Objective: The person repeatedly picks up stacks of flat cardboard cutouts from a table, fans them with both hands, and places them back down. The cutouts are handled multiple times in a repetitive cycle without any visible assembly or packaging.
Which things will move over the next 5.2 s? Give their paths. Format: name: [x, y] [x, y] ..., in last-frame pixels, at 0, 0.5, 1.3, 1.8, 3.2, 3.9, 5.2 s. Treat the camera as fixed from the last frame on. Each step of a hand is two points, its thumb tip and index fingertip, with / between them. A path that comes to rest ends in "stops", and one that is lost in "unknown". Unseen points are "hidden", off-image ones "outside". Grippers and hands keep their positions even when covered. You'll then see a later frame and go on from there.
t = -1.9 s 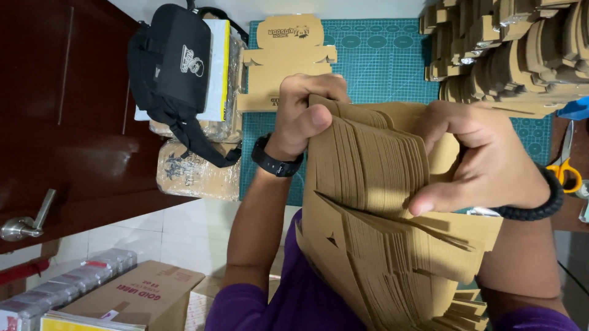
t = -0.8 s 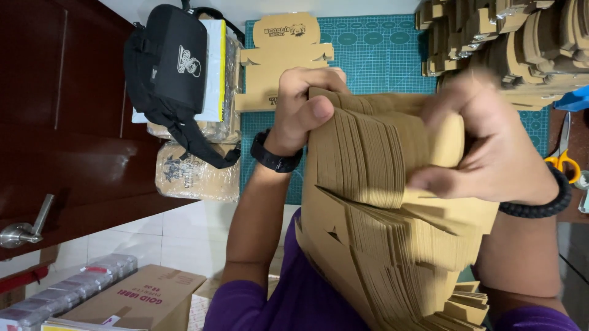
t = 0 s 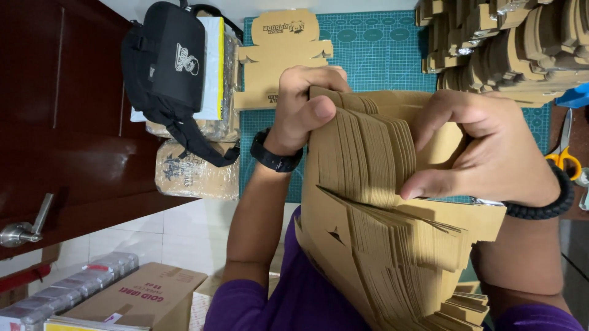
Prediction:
left hand: [332, 103]/[346, 108] [336, 103]/[373, 83] [335, 102]/[373, 81] [338, 106]/[375, 83] [343, 101]/[378, 79] [355, 106]/[382, 83] [351, 108]/[382, 85]
right hand: [404, 196]/[422, 151] [403, 184]/[412, 153] [411, 166]/[415, 128] [400, 194]/[418, 153] [394, 196]/[412, 145] [398, 189]/[406, 148] [401, 184]/[419, 138]

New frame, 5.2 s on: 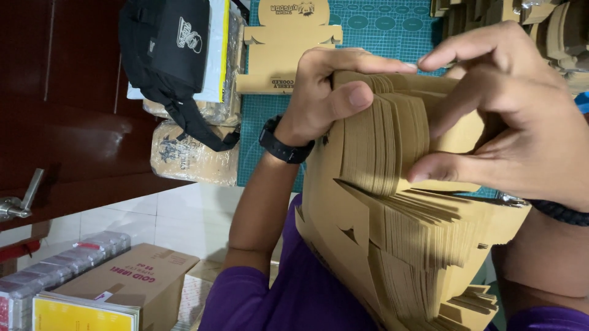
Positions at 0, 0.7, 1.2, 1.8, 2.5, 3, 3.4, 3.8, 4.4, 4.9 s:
stack of brown cardboard cutouts: [394, 202] [405, 211] [416, 215] [407, 213] [383, 189] [364, 185] [341, 184] [252, 227] [174, 229] [153, 226]
stack of brown cardboard cutouts: hidden hidden hidden hidden hidden [445, 149] [449, 141] [474, 100] [325, 29] [314, 43]
left hand: [371, 91]/[404, 69] [397, 101]/[426, 68] [404, 110]/[433, 74] [382, 109]/[412, 73] [342, 78]/[381, 53] [384, 71]/[361, 82] [326, 71]/[321, 71] [123, 171]/[153, 163] [68, 188]/[100, 186] [55, 182]/[91, 186]
right hand: [413, 176]/[438, 130] [419, 192]/[445, 148] [430, 192]/[450, 152] [422, 193]/[432, 152] [404, 132]/[409, 126] [408, 110]/[393, 78] [443, 92]/[430, 97] [568, 91]/[565, 102] [340, 57]/[324, 38] [300, 75]/[286, 78]

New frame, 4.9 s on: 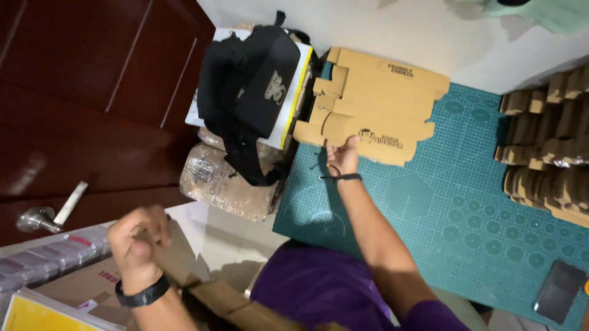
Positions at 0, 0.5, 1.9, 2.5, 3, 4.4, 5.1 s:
stack of brown cardboard cutouts: [221, 302] [336, 278] outside outside outside outside outside
left hand: [141, 246]/[158, 238] [336, 175]/[316, 177] [572, 279]/outside [584, 298]/outside outside outside outside
right hand: [356, 133]/[342, 133] [384, 193]/[351, 174] outside/[547, 299] outside/[560, 314] outside/[568, 322] outside outside

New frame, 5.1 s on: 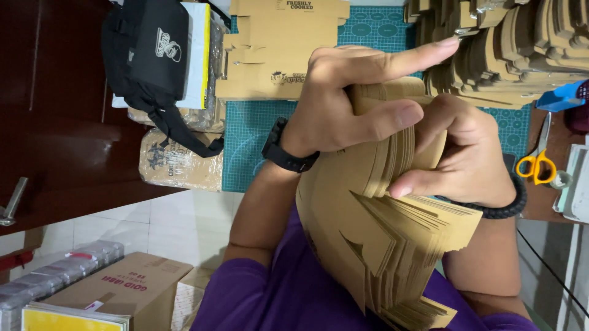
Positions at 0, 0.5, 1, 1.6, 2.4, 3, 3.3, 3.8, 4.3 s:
stack of brown cardboard cutouts: [377, 207] [378, 198] [369, 195] [359, 202] [347, 211] [350, 218] [354, 217] [353, 217] [356, 205]
left hand: [418, 105]/[439, 47] [419, 92]/[432, 30] [406, 86]/[422, 34] [408, 95]/[419, 36] [390, 113]/[395, 60] [402, 118]/[408, 65] [409, 112]/[418, 60] [398, 113]/[409, 60] [417, 100]/[426, 48]
right hand: [399, 190]/[423, 149] [412, 173]/[420, 142] [388, 180]/[421, 136] [391, 154]/[404, 137] [374, 196]/[401, 152] [389, 194]/[397, 161] [377, 205]/[407, 162] [378, 198]/[404, 160] [391, 193]/[410, 142]

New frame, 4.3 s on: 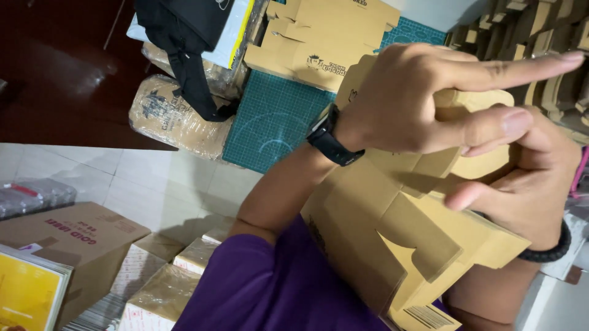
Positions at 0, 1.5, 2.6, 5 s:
stack of brown cardboard cutouts: [410, 202] [404, 192] [403, 170] [376, 167]
left hand: [518, 115]/[559, 65] [500, 83]/[481, 83] [419, 61]/[390, 64] [342, 118]/[344, 142]
right hand: [452, 198]/[476, 155] [431, 179]/[467, 141] outside unknown

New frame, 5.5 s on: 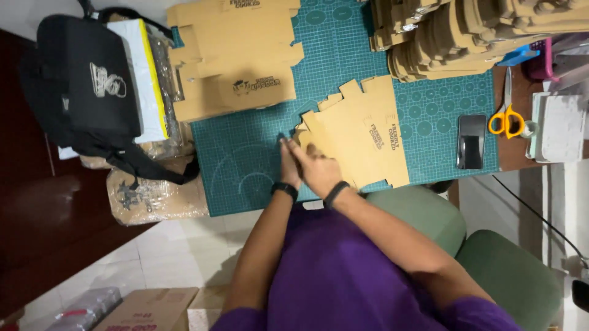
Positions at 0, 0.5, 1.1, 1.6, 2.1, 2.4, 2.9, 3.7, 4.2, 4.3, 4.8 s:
stack of brown cardboard cutouts: [352, 140] [378, 139] stops
single flat cardboard cutout: [354, 140] [378, 139] stops
stack of printed cardboard cutouts: hidden outside outside outside outside [360, 191] [313, 197] [314, 201] [316, 199] [316, 198] [312, 203]
left hand: [288, 132]/[308, 129] [298, 149]/[283, 141] [280, 160]/[268, 157] [281, 161]/[270, 154] [239, 123]/[235, 100] [260, 152]/[260, 132] [265, 161]/[274, 143] [239, 157]/[237, 127] [242, 152]/[240, 121] stops
right hand: [301, 161]/[293, 142] [513, 62]/[503, 67] outside outside outside [452, 187]/[422, 167] [363, 183]/[332, 173] [405, 264]/[357, 246] [401, 282]/[359, 256] [394, 283]/[361, 262] [380, 282]/[362, 270]

